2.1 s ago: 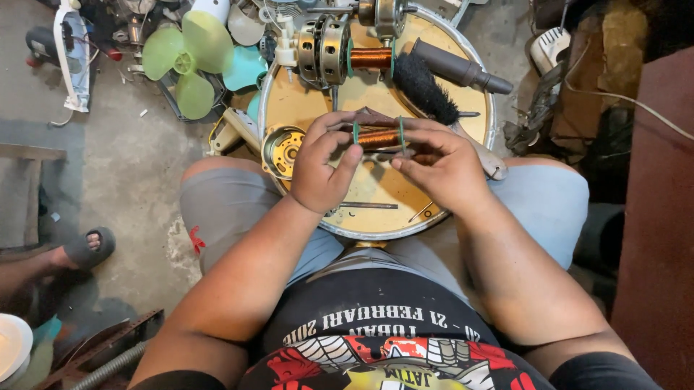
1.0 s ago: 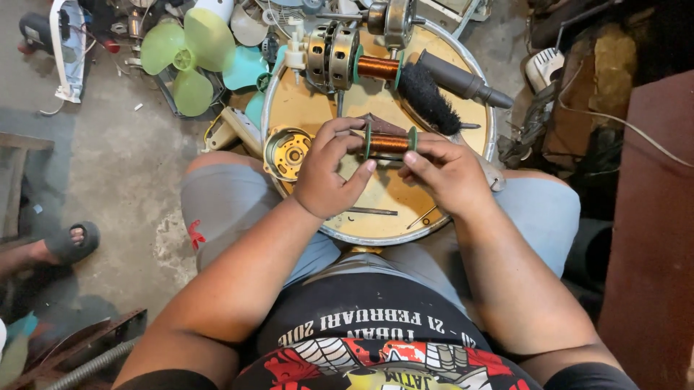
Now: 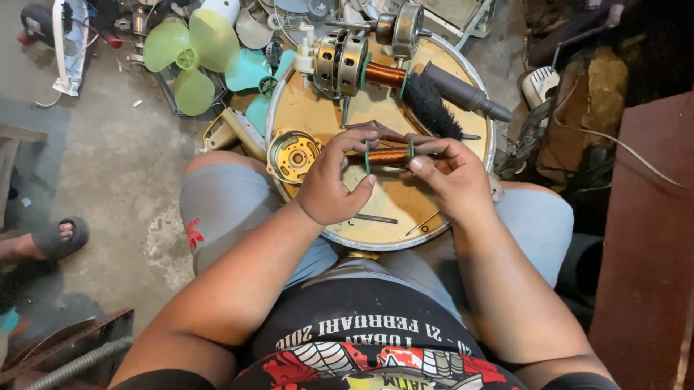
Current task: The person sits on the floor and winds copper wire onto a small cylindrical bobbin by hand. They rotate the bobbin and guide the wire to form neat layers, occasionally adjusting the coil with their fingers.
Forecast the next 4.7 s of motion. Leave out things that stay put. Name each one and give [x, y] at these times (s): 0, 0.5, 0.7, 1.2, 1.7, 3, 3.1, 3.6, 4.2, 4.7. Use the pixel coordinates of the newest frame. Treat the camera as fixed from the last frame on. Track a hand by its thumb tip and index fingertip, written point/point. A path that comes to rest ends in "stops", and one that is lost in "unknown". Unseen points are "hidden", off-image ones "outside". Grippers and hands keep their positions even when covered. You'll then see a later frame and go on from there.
small green bobbin wound with copper wire: [389, 157] [387, 162] [388, 160] [393, 155] [385, 165] [381, 168] [381, 170] [384, 167] [383, 168] [385, 174]
left hand: [373, 174]/[363, 150] [374, 163]/[373, 135] [377, 170]/[373, 142] [378, 157]/[376, 131] [369, 164]/[373, 142] [372, 161]/[373, 145] [373, 162]/[374, 146] [379, 165]/[375, 144] [380, 164]/[382, 146] [346, 162]/[382, 152]
right hand: [413, 164]/[417, 151] [399, 190]/[410, 150] [408, 173]/[408, 137] [414, 173]/[414, 138] [407, 181]/[405, 147] [401, 178]/[406, 138] [396, 180]/[396, 151] [401, 175]/[401, 147] [396, 189]/[406, 150] [398, 199]/[414, 164]

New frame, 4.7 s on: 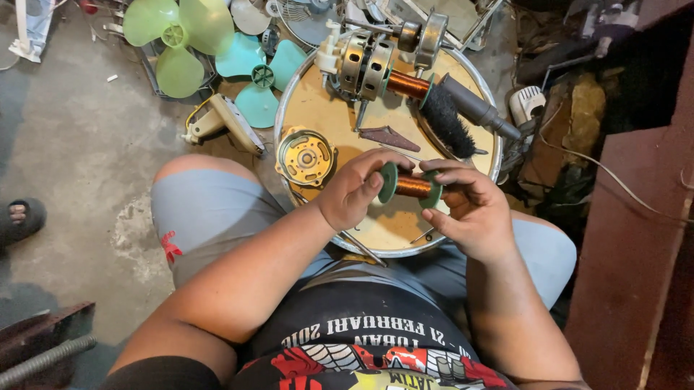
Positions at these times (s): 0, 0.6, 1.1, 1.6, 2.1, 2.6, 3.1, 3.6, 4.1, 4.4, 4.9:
small green bobbin wound with copper wire: [410, 186] [422, 158] [420, 170] [396, 176] [383, 172] [377, 147] [384, 171] [376, 152] [385, 164] [391, 180] [367, 146]
left hand: [377, 173]/[408, 163] [392, 173]/[402, 164] [399, 175]/[413, 161] [383, 161]/[387, 143] [363, 165]/[373, 140] [374, 152]/[356, 129] [377, 150]/[387, 137] [360, 145]/[358, 131] [387, 153]/[379, 136] [388, 157]/[392, 147] [367, 144]/[344, 130]
right hand: [419, 212]/[438, 178] [424, 180]/[452, 157] [429, 181]/[441, 157] [437, 170]/[423, 146] [393, 166]/[385, 149] [392, 177]/[393, 170] [416, 166]/[415, 159] [391, 187]/[396, 179] [401, 182]/[412, 182] [411, 170]/[415, 174] [389, 191]/[392, 170]

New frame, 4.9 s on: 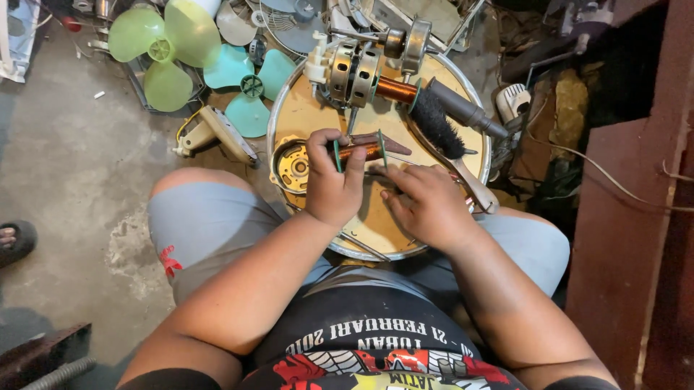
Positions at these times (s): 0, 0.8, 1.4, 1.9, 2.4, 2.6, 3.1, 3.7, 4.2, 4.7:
small green bobbin wound with copper wire: [360, 153] [380, 184] [367, 157] [378, 171] [371, 174] [361, 158] [381, 178] [371, 163] [382, 173] [373, 170]
left hand: [360, 151]/[337, 138] [366, 156]/[379, 151] [360, 154]/[342, 142] [377, 156]/[370, 144] [345, 159]/[361, 150] [348, 155]/[337, 143] [381, 155]/[379, 146] [363, 159]/[348, 143] [384, 158]/[376, 146] [348, 153]/[360, 145]
right hand: [384, 195]/[386, 175] [399, 168]/[394, 173] [381, 192]/[383, 175] [402, 183]/[405, 182] [393, 182]/[384, 163] [379, 193]/[377, 169] [402, 176]/[406, 173] [384, 183]/[389, 179] [401, 181]/[404, 180] [390, 185]/[386, 173]

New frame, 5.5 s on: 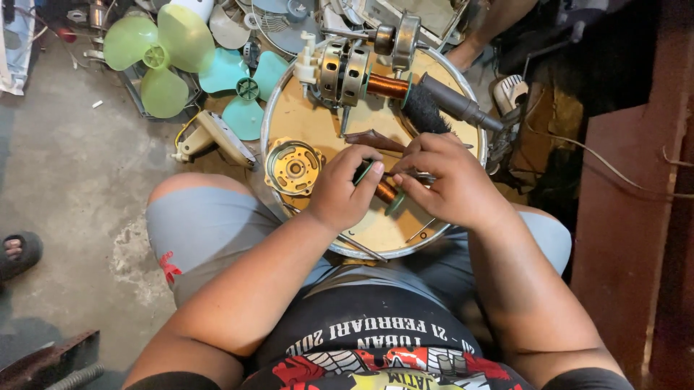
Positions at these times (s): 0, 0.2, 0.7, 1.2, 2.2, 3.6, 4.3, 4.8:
small green bobbin wound with copper wire: [381, 187] [376, 184] [369, 162] [375, 191] [384, 182] [397, 176] [390, 170] [391, 174]
left hand: [379, 163]/[379, 155] [354, 160]/[367, 157] [372, 155]/[351, 141] [369, 163]/[375, 157] [382, 161]/[380, 152] [387, 177]/[382, 151] [378, 169]/[379, 152] [378, 164]/[377, 147]
right hand: [396, 177]/[398, 171] [394, 166]/[383, 161] [380, 197]/[384, 187] [391, 176]/[388, 173] [400, 177]/[401, 171] [401, 202]/[415, 162] [405, 186]/[411, 152] [401, 196]/[410, 158]

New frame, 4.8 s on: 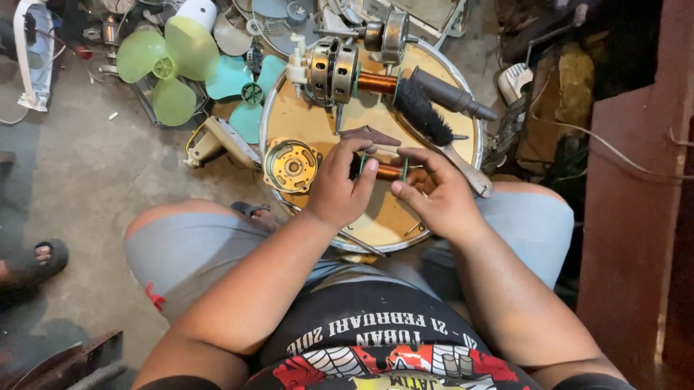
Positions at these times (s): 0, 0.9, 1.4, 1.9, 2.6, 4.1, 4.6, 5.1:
left hand: [370, 161]/[368, 145] [377, 162]/[371, 141] [384, 165]/[374, 135] [372, 163]/[364, 136] [370, 167]/[369, 149] [374, 162]/[367, 139] [384, 168]/[373, 148] [380, 173]/[360, 151]
right hand: [395, 192]/[403, 154] [396, 180]/[404, 147] [394, 180]/[407, 154] [393, 185]/[407, 152] [398, 178]/[405, 147] [389, 185]/[398, 159] [397, 174]/[403, 166] [403, 173]/[403, 169]

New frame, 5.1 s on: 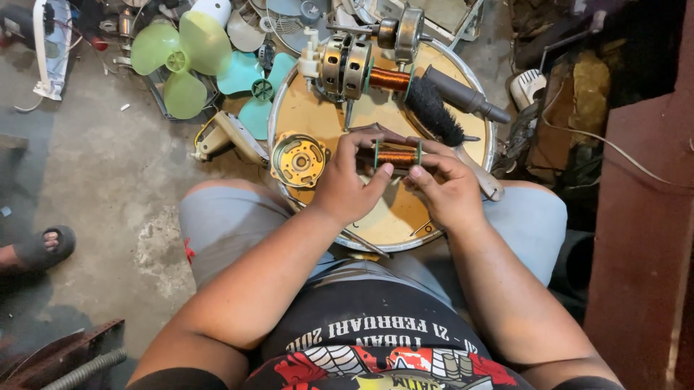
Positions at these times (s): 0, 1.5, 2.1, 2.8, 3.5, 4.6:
small green bobbin wound with copper wire: [397, 157] [386, 154] stops
left hand: [389, 169]/[369, 146] [373, 156]/[364, 160] [367, 154]/[375, 148] [367, 161]/[368, 156] [370, 153]/[372, 154] [365, 149]/[371, 152]
right hand: [412, 171]/[412, 166] [391, 186]/[398, 160] [393, 174]/[398, 152] [400, 165]/[398, 153] [397, 171]/[398, 152] [394, 176]/[395, 156]

